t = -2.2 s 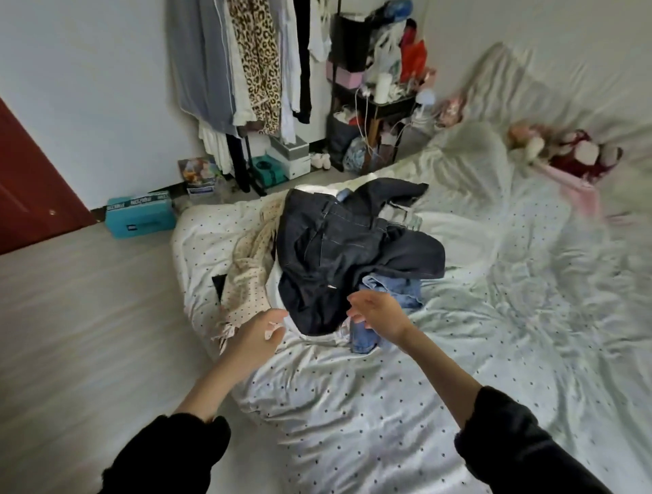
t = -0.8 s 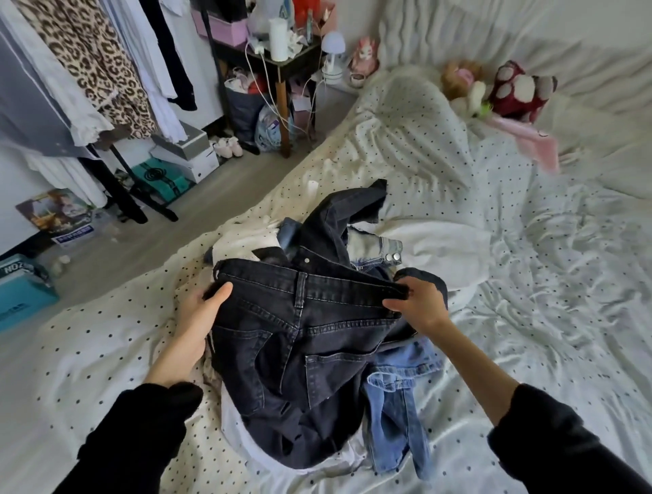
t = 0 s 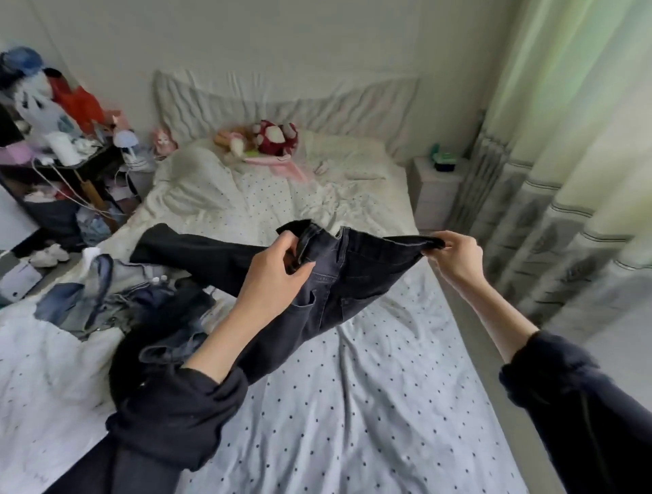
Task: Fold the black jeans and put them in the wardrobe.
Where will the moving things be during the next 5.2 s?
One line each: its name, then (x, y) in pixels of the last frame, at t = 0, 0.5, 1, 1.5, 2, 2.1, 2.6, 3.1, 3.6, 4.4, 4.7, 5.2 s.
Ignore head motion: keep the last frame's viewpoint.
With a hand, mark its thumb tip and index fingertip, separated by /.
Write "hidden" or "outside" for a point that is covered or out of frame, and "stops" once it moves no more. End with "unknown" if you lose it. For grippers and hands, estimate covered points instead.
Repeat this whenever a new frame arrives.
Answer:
black jeans: (306, 300) (336, 379) (338, 379) (365, 405) (370, 403) (367, 403) (364, 405) (381, 415) (360, 412) (348, 425) (310, 413) (302, 417)
left hand: (314, 262)/(296, 262) (489, 451)/(494, 441) (391, 457)/(400, 424) outside (441, 443)/(455, 440) (441, 417)/(452, 408) (448, 417)/(455, 400) (488, 460)/(483, 445) (412, 452)/(429, 429) (221, 386)/(239, 367) (195, 337)/(229, 318) (151, 382)/(168, 370)
right hand: (424, 251)/(421, 240) (524, 365)/(516, 363) (472, 460)/(481, 474) outside (535, 462)/(532, 483) (518, 425)/(512, 442) (506, 430)/(502, 442) (519, 477)/(520, 474) (468, 467)/(477, 448) (244, 414)/(270, 386) (236, 365)/(235, 359) (206, 367)/(217, 351)

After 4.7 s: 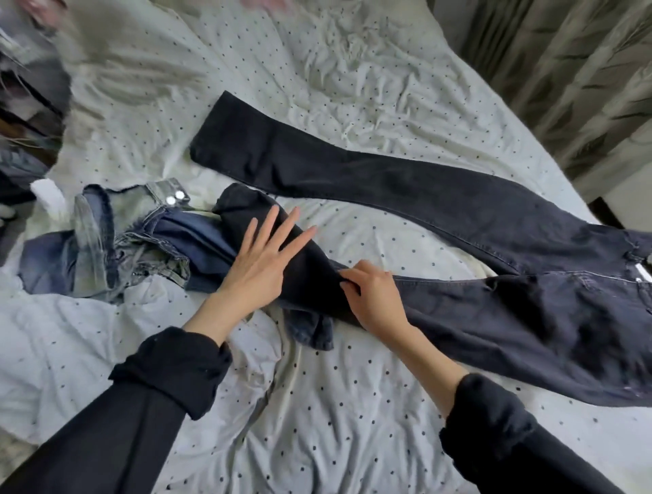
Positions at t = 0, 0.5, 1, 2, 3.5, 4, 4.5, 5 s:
black jeans: (448, 306) (442, 313) (395, 305) (413, 286) (466, 206) (438, 202) (485, 216) (507, 232)
left hand: (270, 262)/(311, 223) (241, 334)/(256, 313) (220, 347)/(220, 352) (240, 269)/(233, 251) (356, 134)/(360, 130) (363, 143)/(360, 138) (467, 197)/(461, 176) (530, 193)/(531, 179)
right hand: (346, 280)/(337, 274) (309, 295)/(311, 271) (261, 280)/(271, 276) (314, 292)/(318, 274) (564, 195)/(566, 201) (514, 186)/(514, 190) (551, 206)/(552, 200) (645, 234)/(647, 233)

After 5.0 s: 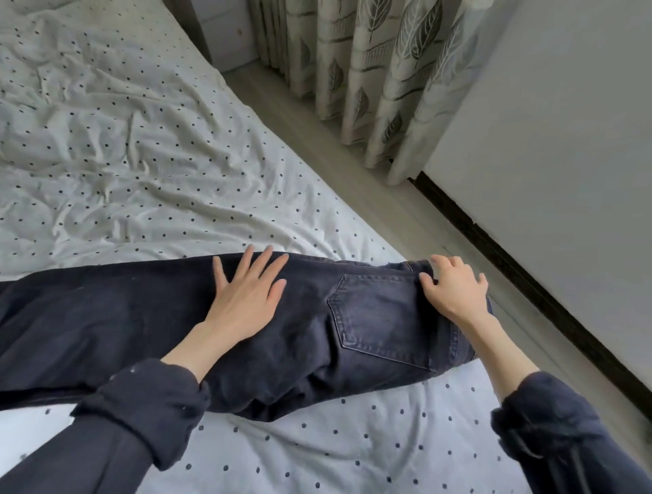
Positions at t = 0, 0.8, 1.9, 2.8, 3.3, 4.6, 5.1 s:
black jeans: (275, 331) (262, 330) (70, 360) (42, 326) (48, 332) (146, 321) (57, 385)
left hand: (280, 276)/(283, 248) (265, 253)/(260, 219) outside outside outside outside outside
right hand: (421, 273)/(427, 264) (331, 300)/(338, 272) outside outside outside outside outside/(4, 332)

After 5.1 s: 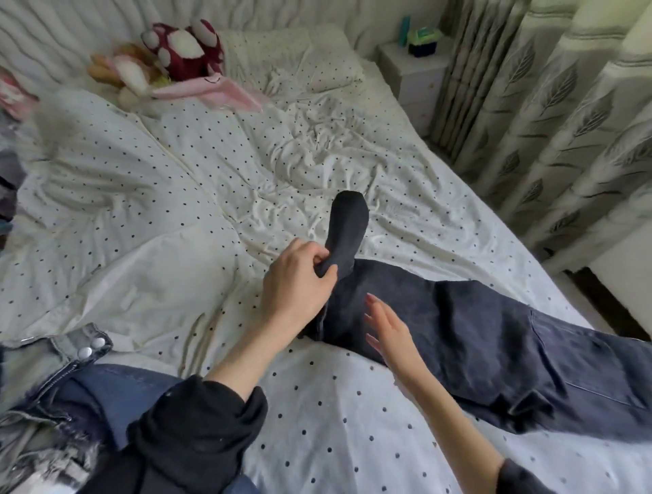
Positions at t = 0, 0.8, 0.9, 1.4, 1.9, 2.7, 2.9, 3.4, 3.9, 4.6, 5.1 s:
black jeans: (469, 336) (497, 351) (512, 353) (511, 471) (558, 430) (554, 418) (610, 425) outside (619, 402) (617, 402) (636, 405)
left hand: (331, 261)/(326, 256) (352, 314)/(347, 312) (364, 317)/(363, 311) outside/(341, 482) (585, 489)/(526, 426) (489, 431)/(479, 424) (585, 415)/(558, 407) outside (635, 396)/(609, 366) (583, 372)/(576, 345) (588, 386)/(572, 378)
right hand: (370, 303)/(362, 292) (404, 344)/(404, 320) (407, 344)/(407, 320) outside/(368, 443) (584, 417)/(545, 406) (553, 447)/(537, 415) (647, 451)/(611, 430) outside (649, 395)/(645, 368) (644, 385)/(636, 383) outside

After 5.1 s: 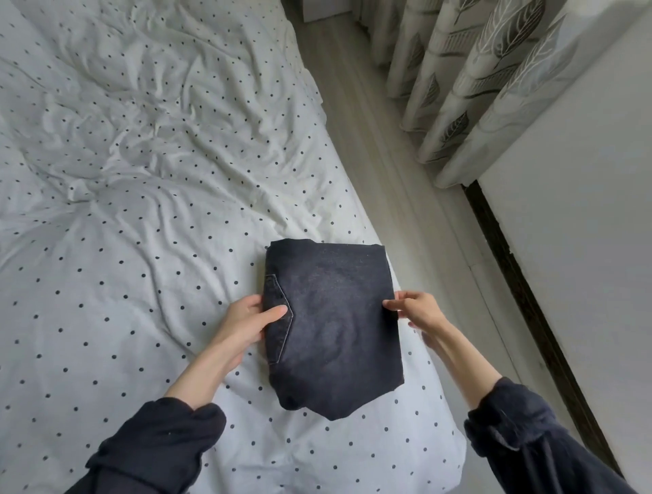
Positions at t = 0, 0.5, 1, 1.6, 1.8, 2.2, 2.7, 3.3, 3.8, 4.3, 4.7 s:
black jeans: (331, 324) (410, 420) outside hidden hidden hidden hidden hidden hidden hidden hidden
left hand: (285, 309)/(282, 301) (335, 371)/(339, 347) outside unknown
right hand: (385, 307)/(402, 304) (545, 474)/(563, 469) unknown

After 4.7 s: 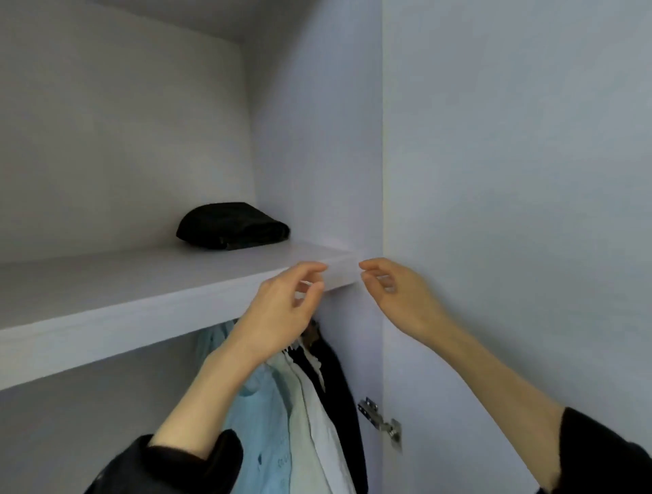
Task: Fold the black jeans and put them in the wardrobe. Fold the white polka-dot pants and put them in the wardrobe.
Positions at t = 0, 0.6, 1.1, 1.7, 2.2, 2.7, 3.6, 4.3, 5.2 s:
left hand: (321, 281)/(330, 265) outside unknown

